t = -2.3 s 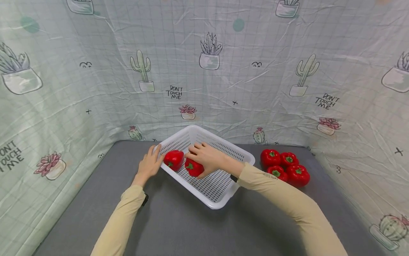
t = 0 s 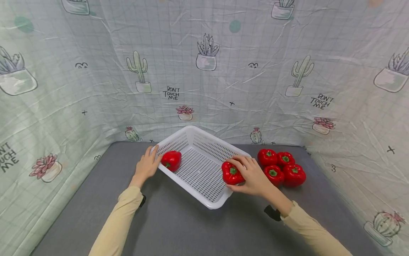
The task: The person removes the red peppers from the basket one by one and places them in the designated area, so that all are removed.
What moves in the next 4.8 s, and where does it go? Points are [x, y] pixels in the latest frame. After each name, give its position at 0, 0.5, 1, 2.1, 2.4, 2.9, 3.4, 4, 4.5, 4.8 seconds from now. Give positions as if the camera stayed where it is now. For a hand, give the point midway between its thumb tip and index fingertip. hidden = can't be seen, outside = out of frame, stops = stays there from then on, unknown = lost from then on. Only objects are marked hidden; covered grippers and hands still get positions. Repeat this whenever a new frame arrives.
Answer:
red bell pepper: [233, 173] [249, 177] [263, 187] [276, 192] [277, 193] stops
right hand: [227, 174] [243, 179] [258, 188] [271, 192] [271, 193] [273, 194] [276, 194] [275, 193] [270, 177] [265, 167]

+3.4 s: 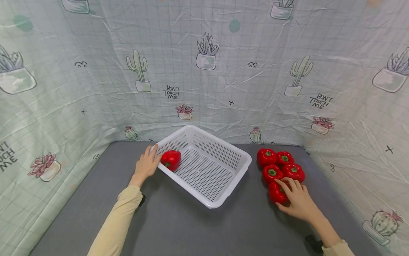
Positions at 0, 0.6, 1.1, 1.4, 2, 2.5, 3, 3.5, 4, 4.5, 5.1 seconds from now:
right hand: [275, 193] [274, 192] [269, 176] [265, 166] [243, 151] [221, 148] [202, 141] [189, 140] [180, 147] [173, 159] [170, 165]

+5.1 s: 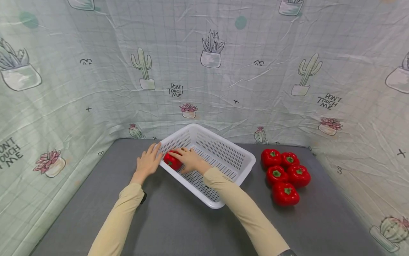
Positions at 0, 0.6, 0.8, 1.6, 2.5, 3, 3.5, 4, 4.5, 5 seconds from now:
red bell pepper: [173, 161] [178, 164] [179, 164] [183, 165] [181, 162] [184, 159] [189, 158] [202, 161] [215, 167] [242, 170]
right hand: [173, 164] [176, 166] [176, 165] [178, 166] [177, 162] [180, 159] [185, 160] [198, 162] [211, 169] [239, 172]

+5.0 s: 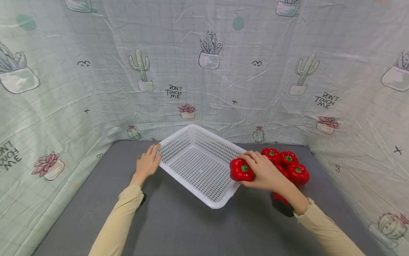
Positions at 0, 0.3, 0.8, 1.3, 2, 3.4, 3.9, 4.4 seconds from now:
red bell pepper: [242, 170] [257, 172] [272, 177] [289, 183] [313, 184] [309, 194] [307, 194] hidden
right hand: [239, 172] [255, 174] [272, 179] [288, 184] [312, 184] [307, 194] [302, 195] unknown

